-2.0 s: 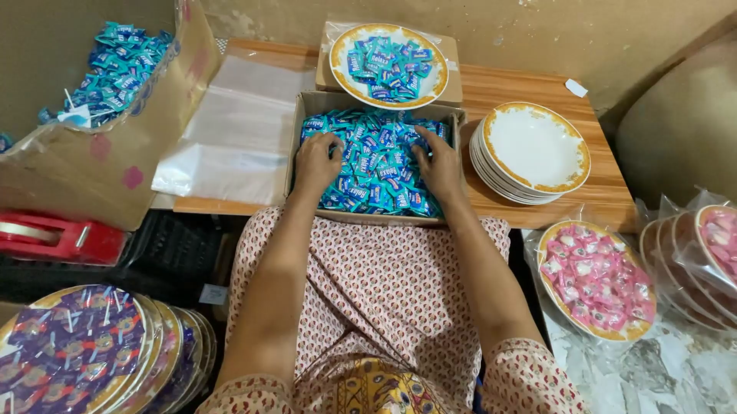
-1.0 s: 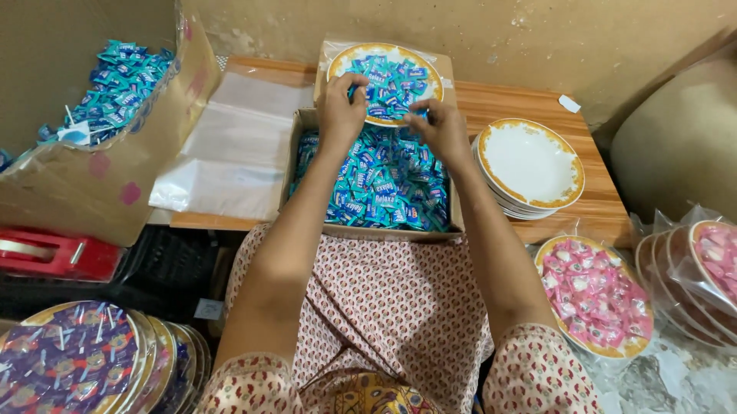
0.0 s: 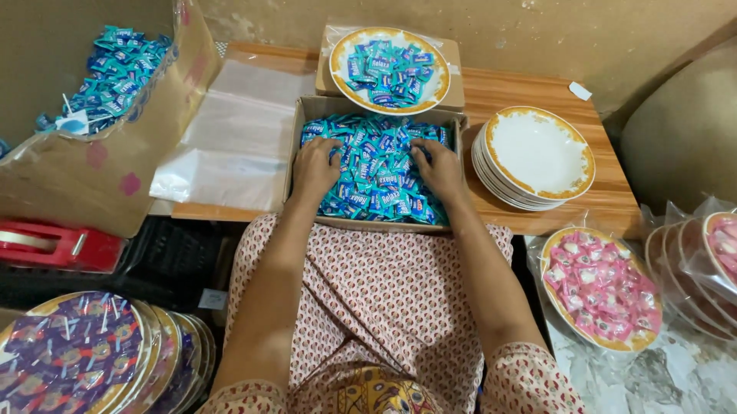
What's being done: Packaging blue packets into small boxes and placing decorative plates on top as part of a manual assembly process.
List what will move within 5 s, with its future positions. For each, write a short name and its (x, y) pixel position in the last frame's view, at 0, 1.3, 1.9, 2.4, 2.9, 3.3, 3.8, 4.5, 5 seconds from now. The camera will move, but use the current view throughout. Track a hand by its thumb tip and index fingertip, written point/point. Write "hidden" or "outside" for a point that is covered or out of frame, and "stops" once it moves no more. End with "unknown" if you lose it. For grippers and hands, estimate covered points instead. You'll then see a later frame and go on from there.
blue candy packets: hidden hidden hidden (336, 138) (376, 66) hidden hidden hidden hidden
blue candy packets: hidden hidden hidden (425, 150) (421, 87) (386, 92) hidden hidden hidden
left hand: (337, 156)/(341, 146) (347, 129)/(352, 116) (338, 151)/(348, 145) (333, 140)/(343, 132) (374, 62)/(379, 56) (351, 143)/(354, 139) stops
right hand: (414, 151)/(410, 143) (424, 135)/(411, 128) (414, 154)/(408, 139) (418, 149)/(411, 135) (426, 88)/(411, 74) (381, 96)/(378, 90) (360, 85)/(368, 87) (374, 79)/(382, 68) (382, 89)/(383, 79)

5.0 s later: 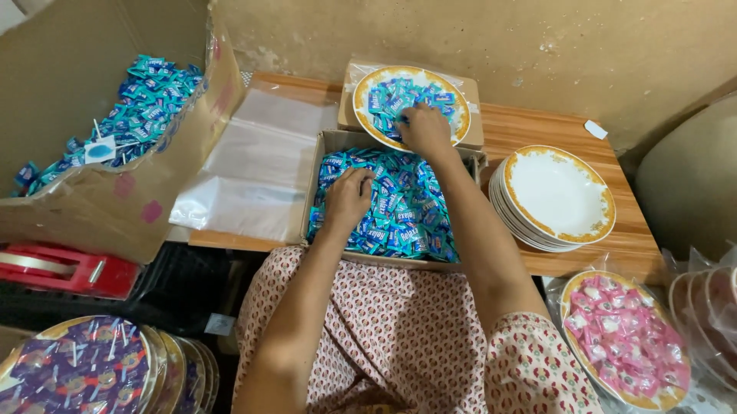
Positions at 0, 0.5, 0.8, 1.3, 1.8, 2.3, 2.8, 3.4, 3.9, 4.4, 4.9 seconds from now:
left hand: (368, 181)/(374, 176) (367, 182)/(374, 178) (368, 183)/(375, 178) (361, 179)/(367, 174) (368, 193)/(369, 183) (357, 175)/(361, 176) (349, 160)/(357, 155) (366, 183)/(363, 168) (359, 191)/(366, 182) (348, 170)/(357, 165) (359, 155)/(365, 144)
right hand: (401, 126)/(403, 116) (390, 116)/(401, 100) (376, 118)/(391, 100) (437, 125)/(424, 123) (427, 196)/(418, 189) (443, 182)/(438, 168) (452, 176)/(447, 161) (428, 191)/(425, 175) (440, 189)/(431, 169) (449, 178)/(443, 170) (448, 161)/(438, 156)

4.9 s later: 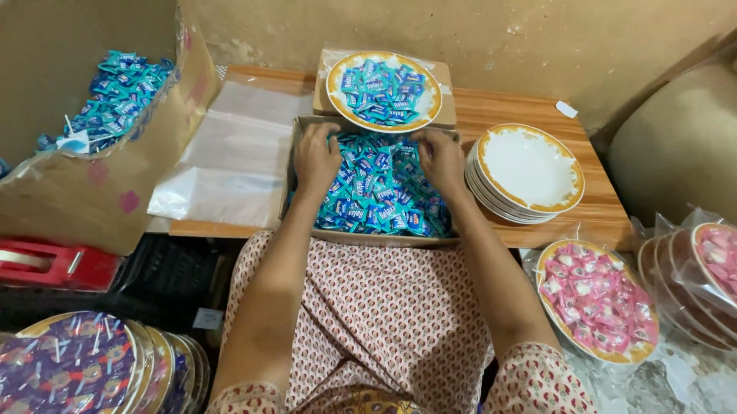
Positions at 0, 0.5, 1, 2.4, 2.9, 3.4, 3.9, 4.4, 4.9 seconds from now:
left hand: (332, 140)/(338, 128) (327, 170)/(339, 158) (322, 159)/(325, 152) (339, 151)/(348, 144) (330, 151)/(333, 145) (343, 174)/(344, 173) (349, 176)/(352, 171) (326, 140)/(335, 132) (331, 134)/(333, 127)
right hand: (420, 142)/(410, 137) (409, 172)/(400, 167) (407, 176)/(405, 167) (361, 105)/(364, 92) (411, 118)/(400, 110) (406, 170)/(406, 166) (411, 156)/(421, 161) (422, 149)/(423, 142) (420, 140)/(414, 143)

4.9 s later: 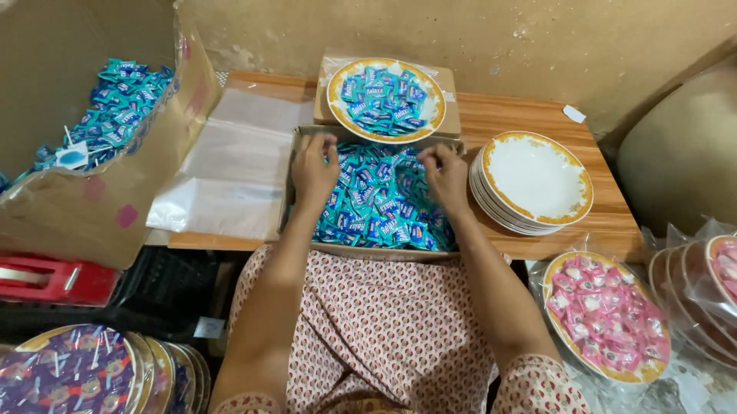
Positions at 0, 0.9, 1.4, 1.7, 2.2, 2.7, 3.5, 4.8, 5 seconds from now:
blue candy packets: hidden (327, 176) (365, 118) hidden hidden hidden hidden hidden hidden
blue candy packets: hidden (423, 179) (419, 121) hidden hidden hidden hidden hidden hidden
blue candy packets: hidden hidden hidden hidden hidden hidden hidden (356, 127) (365, 104)
left hand: (332, 149)/(335, 141) (337, 180)/(334, 174) (364, 121)/(371, 108) (340, 173)/(339, 162) (335, 186)/(343, 181) (325, 172)/(337, 165) (342, 184)/(338, 169) (356, 130)/(361, 123) (360, 108)/(369, 93)
right hand: (424, 154)/(417, 157) (416, 184)/(408, 173) (420, 125)/(408, 111) (411, 184)/(405, 167) (414, 181)/(411, 161) (417, 176)/(415, 172) (402, 187)/(397, 177) (424, 137)/(427, 135) (432, 117)/(427, 110)

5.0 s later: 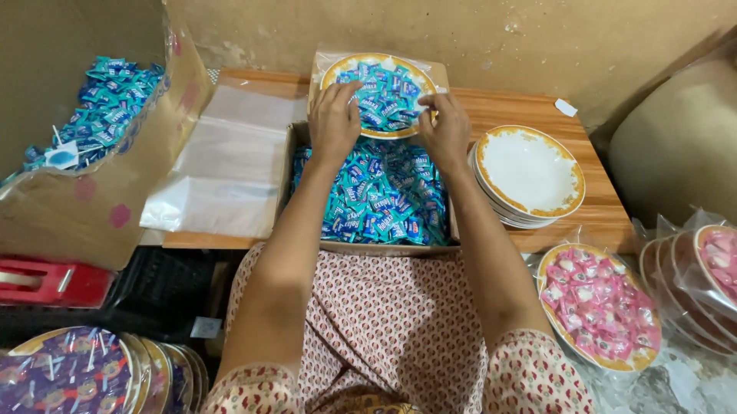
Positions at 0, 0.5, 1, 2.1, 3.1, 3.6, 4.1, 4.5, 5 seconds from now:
left hand: (353, 101)/(362, 86) (343, 155)/(337, 144) (331, 159)/(340, 154) (346, 114)/(351, 99) (337, 159)/(344, 155) (336, 159)/(342, 156) (348, 172)/(346, 162) (345, 167)/(343, 164) (326, 156)/(331, 150)
right hand: (426, 109)/(421, 102) (392, 166)/(394, 153) (407, 161)/(404, 154) (386, 105)/(377, 93) (357, 102)/(362, 87) (367, 104)/(370, 83) (399, 181)/(396, 166) (405, 170)/(408, 164) (405, 172)/(407, 159)

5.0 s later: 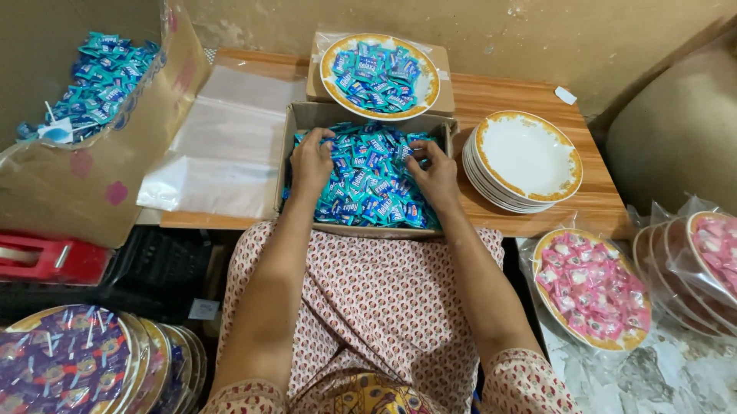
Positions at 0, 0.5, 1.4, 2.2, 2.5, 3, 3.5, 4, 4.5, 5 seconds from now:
left hand: (327, 142)/(332, 136) (347, 93)/(358, 72) (320, 148)/(332, 142) (345, 115)/(356, 100) (335, 144)/(343, 133) (346, 156)/(346, 143) (332, 157)/(339, 148) (310, 138)/(322, 138) (358, 68)/(374, 65) (370, 214)/(364, 166)
right hand: (407, 159)/(409, 147) (429, 102)/(422, 88) (418, 152)/(411, 147) (380, 88)/(386, 83) (368, 89)/(376, 78) (413, 124)/(403, 121) (414, 150)/(411, 145) (418, 150)/(412, 136) (427, 66)/(423, 48) (377, 217)/(378, 159)

